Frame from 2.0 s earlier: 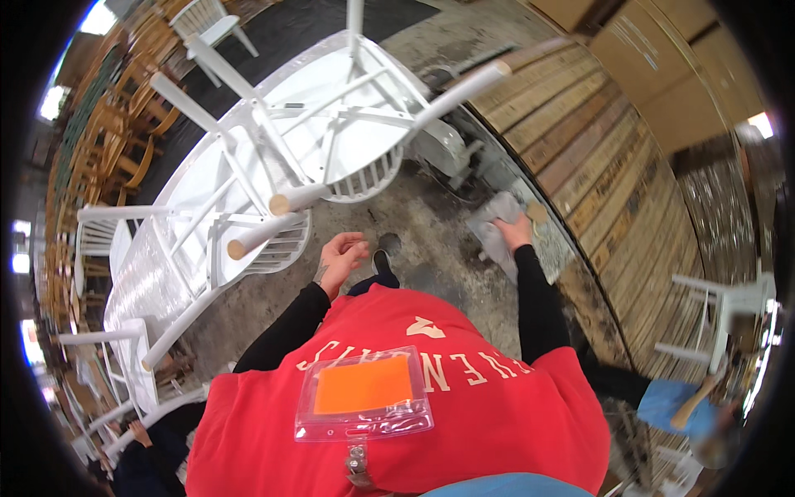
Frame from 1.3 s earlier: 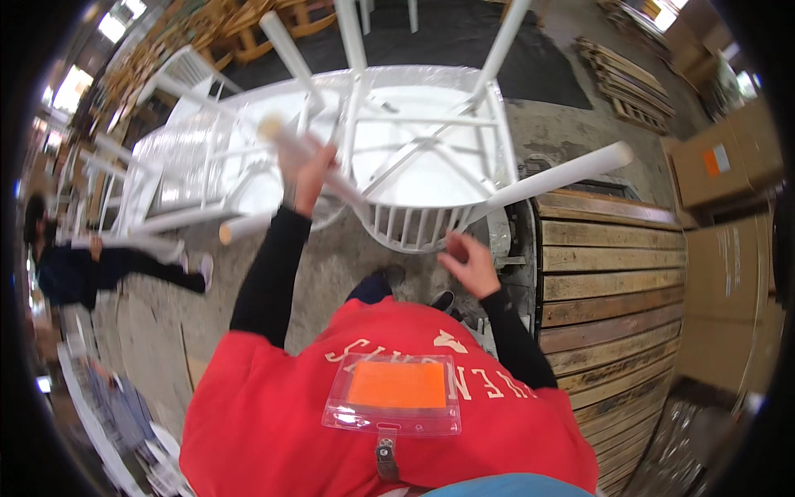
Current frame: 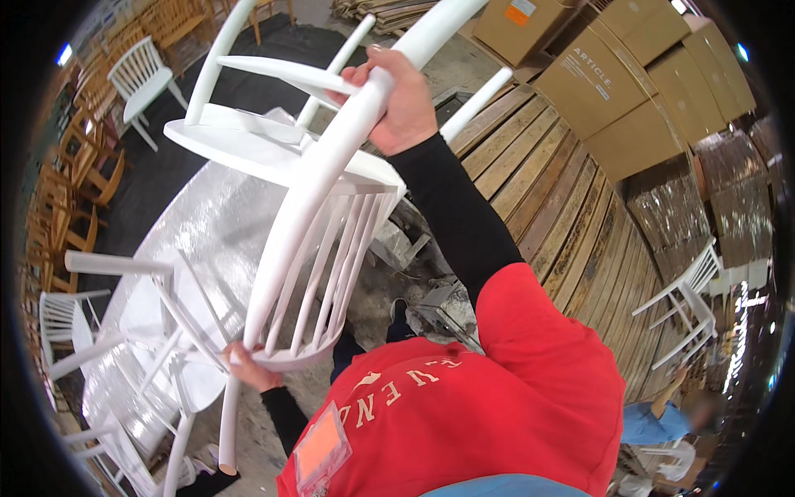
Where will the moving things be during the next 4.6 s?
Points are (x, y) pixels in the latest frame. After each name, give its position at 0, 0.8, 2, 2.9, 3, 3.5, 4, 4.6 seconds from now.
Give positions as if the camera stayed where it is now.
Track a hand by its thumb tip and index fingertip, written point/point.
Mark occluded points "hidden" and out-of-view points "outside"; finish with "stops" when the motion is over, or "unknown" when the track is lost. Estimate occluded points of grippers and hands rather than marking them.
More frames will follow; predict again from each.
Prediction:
white spindle-back chair: (296, 159) (609, 143) (597, 240) (614, 202) (615, 199) (623, 177) stops
grey wiping cloth: hidden hidden hidden (408, 315) (411, 315) (421, 369) (439, 367) (399, 404)
left hand: (231, 341)/(228, 339) (732, 132)/(728, 115) (602, 183)/(589, 178) (354, 406)/(326, 395) (353, 405)/(325, 393) (356, 398)/(332, 383) (414, 361)/(407, 335) (398, 414)/(395, 395)
right hand: (376, 46)/(365, 68) (623, 238)/(620, 227) (452, 355)/(448, 365) (401, 327)/(407, 332) (402, 327)/(407, 332) (422, 358)/(425, 366) (518, 391)/(503, 384) (394, 402)/(360, 391)

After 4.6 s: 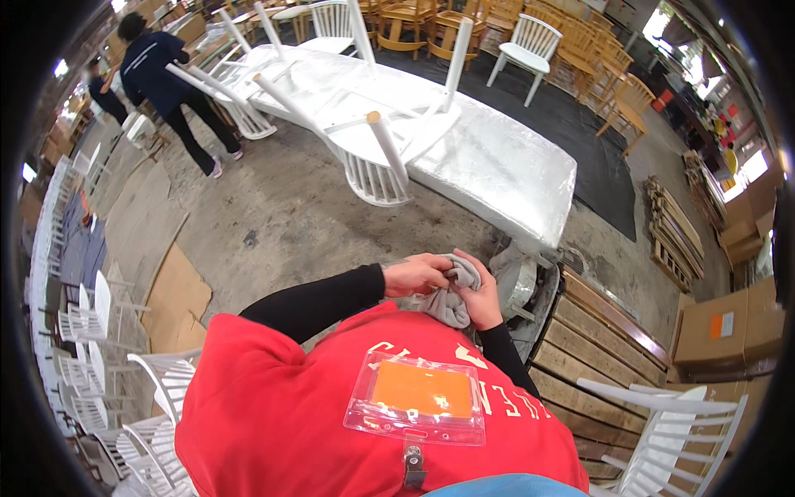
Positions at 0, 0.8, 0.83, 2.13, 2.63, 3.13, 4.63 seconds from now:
white spindle-back chair: (385, 121) (396, 125) (395, 124) (504, 173) (505, 142) (500, 130) (483, 141)
grey wiping cloth: (450, 288) (425, 175) (424, 173) (541, 242) (483, 293) (508, 166) (444, 171)
left hand: (447, 285)/(461, 281) (282, 94)/(281, 90) (282, 95)/(282, 92) (419, 138)/(412, 139) (417, 133)/(416, 137) (423, 137)/(413, 137) (410, 126)/(427, 130)
right hand: (450, 284)/(458, 251) (425, 151)/(439, 149) (422, 149)/(436, 148) (544, 205)/(546, 206) (495, 266)/(491, 278) (495, 155)/(506, 158) (471, 155)/(454, 156)

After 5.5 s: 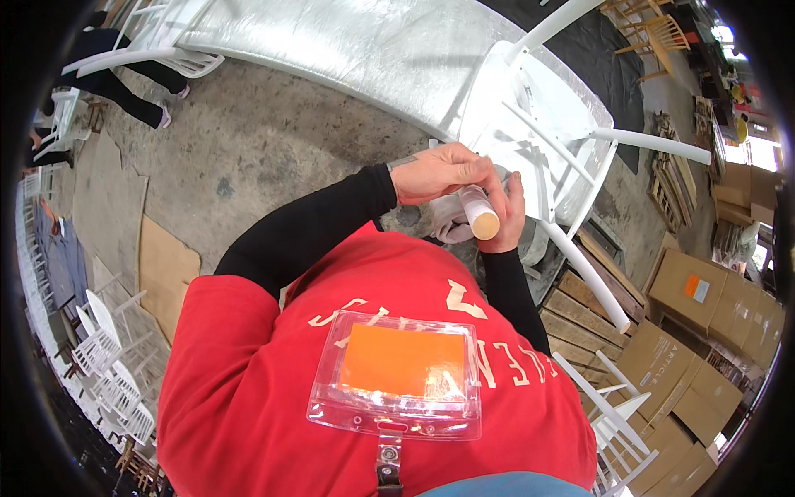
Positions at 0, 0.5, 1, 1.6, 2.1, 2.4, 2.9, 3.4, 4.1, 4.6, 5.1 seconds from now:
white spindle-back chair: (532, 134) (529, 135) (528, 137) (525, 137) (527, 137) (529, 138) (529, 139) (530, 141) (536, 146) (568, 166) (621, 198)
grey wiping cloth: (453, 216) (456, 217) (456, 216) (456, 214) (454, 214) (454, 214) (452, 214) (452, 215) (483, 190) (478, 200) (459, 155)
left hand: (488, 202)/(497, 211) (476, 223)/(499, 217) (486, 210)/(501, 210) (475, 222)/(502, 216) (475, 224)/(503, 219) (477, 222)/(503, 219) (474, 224)/(502, 219) (496, 223)/(508, 225) (459, 217)/(466, 212) (459, 224)/(463, 229) (534, 202)/(515, 118)
right hand: (518, 178)/(493, 176) (514, 179)/(488, 180) (515, 178)/(493, 170) (521, 180)/(492, 181) (515, 180)/(489, 179) (518, 180)/(491, 179) (522, 178)/(493, 178) (517, 180)/(488, 177) (514, 176)/(484, 165) (513, 167)/(479, 168) (455, 157)/(447, 156)

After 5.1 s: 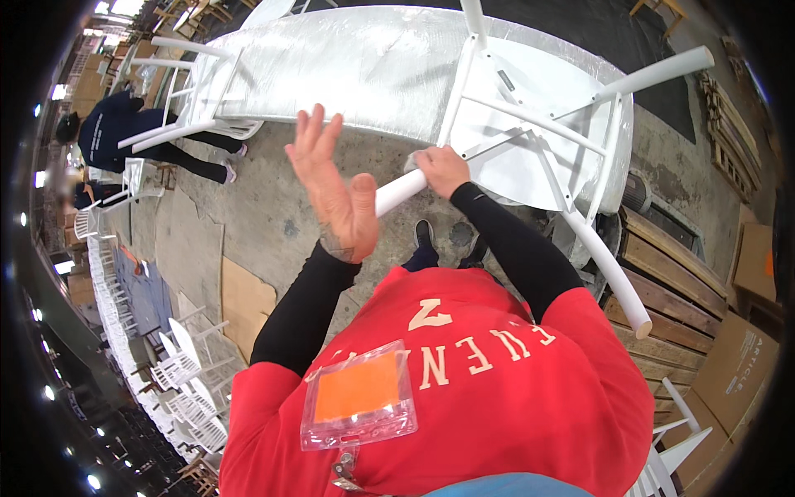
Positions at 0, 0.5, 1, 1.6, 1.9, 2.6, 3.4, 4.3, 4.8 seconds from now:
white spindle-back chair: (532, 129) (537, 127) (482, 123) (445, 81) (440, 103) (422, 97) (456, 89) (464, 113) (528, 92)
grey wiping cloth: (420, 162) (419, 168) (454, 149) (418, 142) (452, 45) (423, 138) (458, 92) (536, 116) (477, 89)
left hand: (363, 179)/(331, 116) (367, 179)/(343, 125) (414, 196)/(414, 170) (412, 218)/(413, 200) (415, 202)/(412, 168) (412, 186)/(409, 156) (411, 201)/(404, 159) (408, 197)/(400, 146) (393, 192)/(393, 146)
right hand: (412, 165)/(412, 167) (404, 170)/(403, 173) (457, 121)/(456, 128) (429, 165)/(424, 151) (452, 67)/(453, 55) (441, 152)/(438, 141) (478, 122)/(458, 104) (537, 134)/(530, 102) (472, 107)/(466, 85)

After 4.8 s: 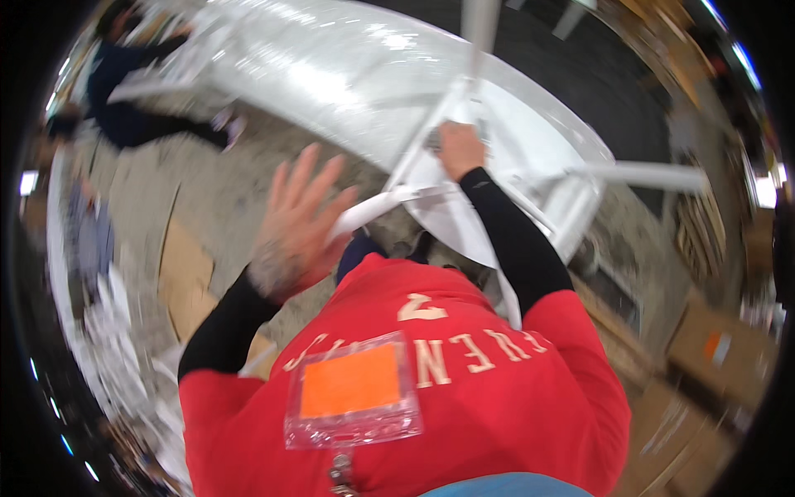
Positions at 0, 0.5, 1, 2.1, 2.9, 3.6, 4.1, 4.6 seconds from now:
white spindle-back chair: (497, 174) (502, 179) (503, 181) (505, 174) (512, 181) (511, 179) (497, 174) (473, 174)
grey wiping cloth: (455, 134) (578, 199) (578, 207) (577, 185) (652, 137) (641, 169) (665, 205) (646, 153)
left hand: (338, 237)/(348, 195) (324, 253)/(336, 217) (320, 253)/(335, 217) (323, 255)/(332, 219) (329, 245)/(329, 214) (330, 241)/(329, 210) (342, 245)/(340, 215) (344, 250)/(341, 221)
right hand: (444, 150)/(445, 127) (562, 216)/(582, 198) (569, 208)/(588, 208) (561, 188)/(581, 171) (696, 163)/(686, 150) (643, 169)/(657, 184) (658, 211)/(676, 208) (663, 153)/(687, 156)

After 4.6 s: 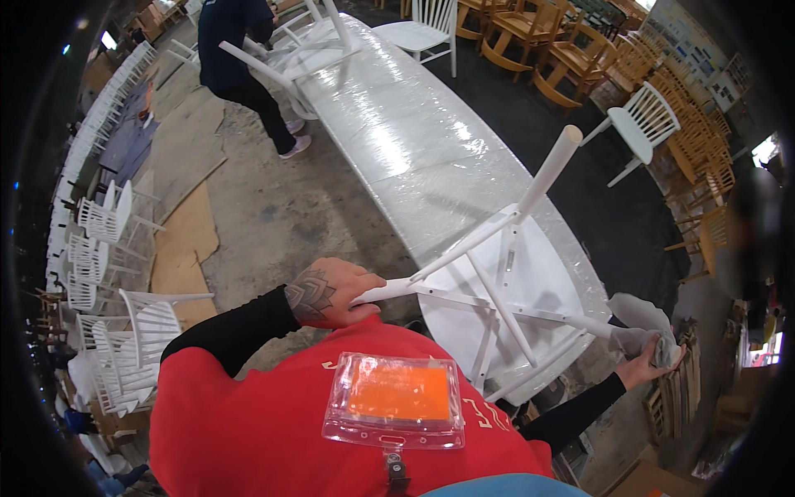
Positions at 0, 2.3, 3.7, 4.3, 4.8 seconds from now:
white spindle-back chair: (499, 302) (508, 297) (460, 330) (472, 362) (504, 313)
grey wiping cloth: (643, 331) (538, 205) (421, 295) (499, 485) (488, 389)
left hand: (374, 309)/(382, 286) (380, 307)/(393, 275) (378, 321)/(393, 307) (382, 304)/(394, 291) (382, 281)/(386, 263)
right hand: (657, 333)/(678, 340) (527, 185)/(550, 175) (420, 316)/(425, 308) (479, 457)/(497, 482) (488, 411)/(499, 399)

